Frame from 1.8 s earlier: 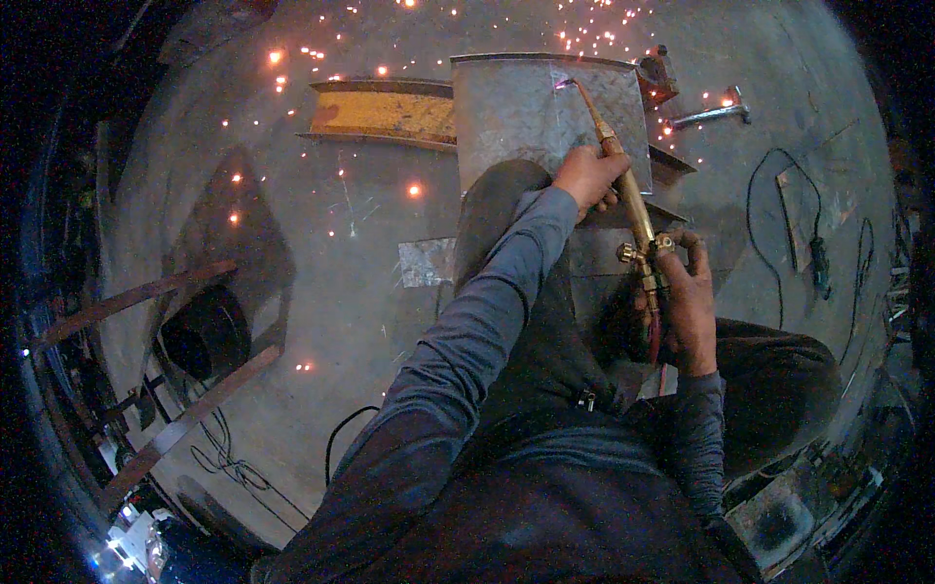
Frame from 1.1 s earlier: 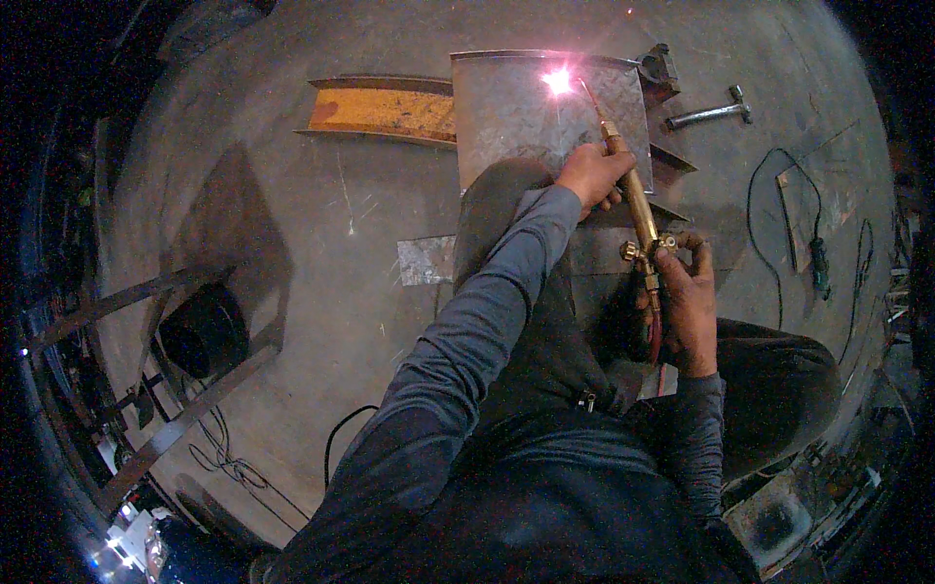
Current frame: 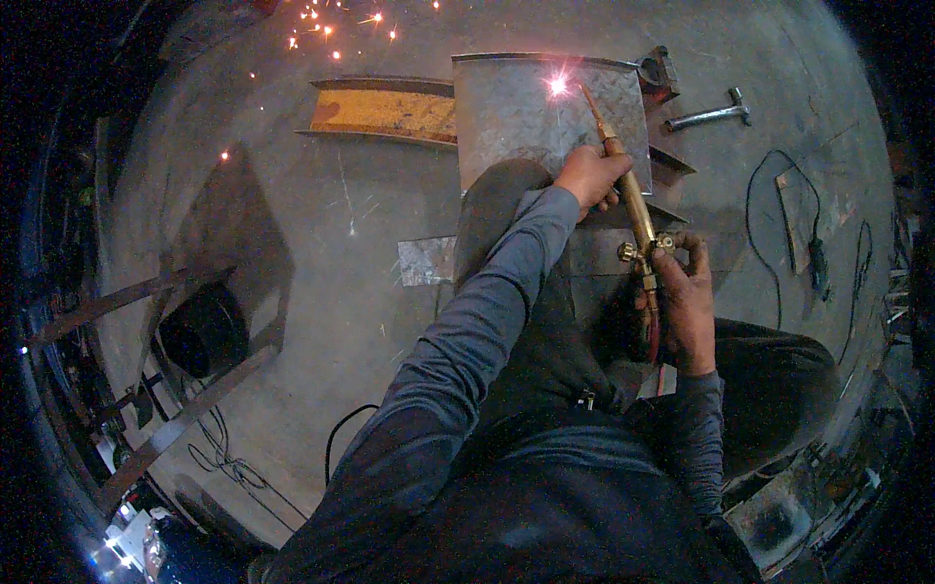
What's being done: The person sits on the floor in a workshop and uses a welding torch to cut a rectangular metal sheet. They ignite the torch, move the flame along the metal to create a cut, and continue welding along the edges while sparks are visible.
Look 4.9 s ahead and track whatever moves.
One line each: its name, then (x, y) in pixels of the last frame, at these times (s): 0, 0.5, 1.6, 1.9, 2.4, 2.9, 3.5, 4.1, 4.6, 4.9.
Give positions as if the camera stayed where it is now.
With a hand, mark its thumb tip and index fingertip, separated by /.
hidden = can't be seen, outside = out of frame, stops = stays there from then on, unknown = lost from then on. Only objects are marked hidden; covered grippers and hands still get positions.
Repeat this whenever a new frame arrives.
left hand: (628, 159)/(623, 175) (629, 161)/(624, 174) (642, 144)/(635, 142) (643, 149)/(631, 152) (638, 159)/(625, 166) (632, 162)/(618, 171) (629, 161)/(619, 173) stops
right hand: (660, 250)/(669, 241) (664, 248)/(669, 241) (649, 268)/(664, 230) (651, 264)/(671, 234) (647, 259)/(665, 246) (643, 260)/(659, 251) (643, 259)/(659, 247) stops

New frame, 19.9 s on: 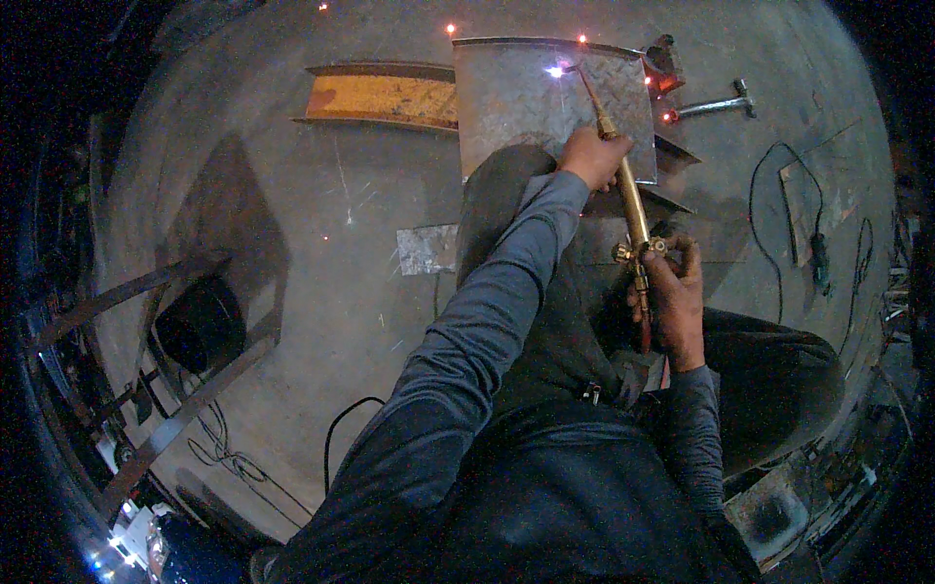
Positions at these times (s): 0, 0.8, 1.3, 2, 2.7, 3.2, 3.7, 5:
brass cutting torch: (633, 201) (717, 173) (831, 182) (841, 181) (847, 176) (852, 175) (846, 141) (874, 197)
rectangular grey metal sheet: (552, 107) (552, 107) (548, 107) (543, 95) (543, 98) (481, 130) (477, 122) (500, 127)
left hand: (629, 141)/(613, 154) (466, 99)/(468, 103) (463, 170)/(469, 178) (441, 128)/(449, 140) (503, 133)/(513, 148) (413, 159)/(417, 170) (445, 183)/(445, 194) (520, 187)/(526, 196)
right hand: (651, 251)/(663, 241) (724, 273)/(744, 220) (833, 259)/(847, 222) (839, 277)/(853, 237) (834, 287)/(843, 243) (837, 278)/(852, 245) (843, 267)/(854, 227) (851, 317)/(872, 282)

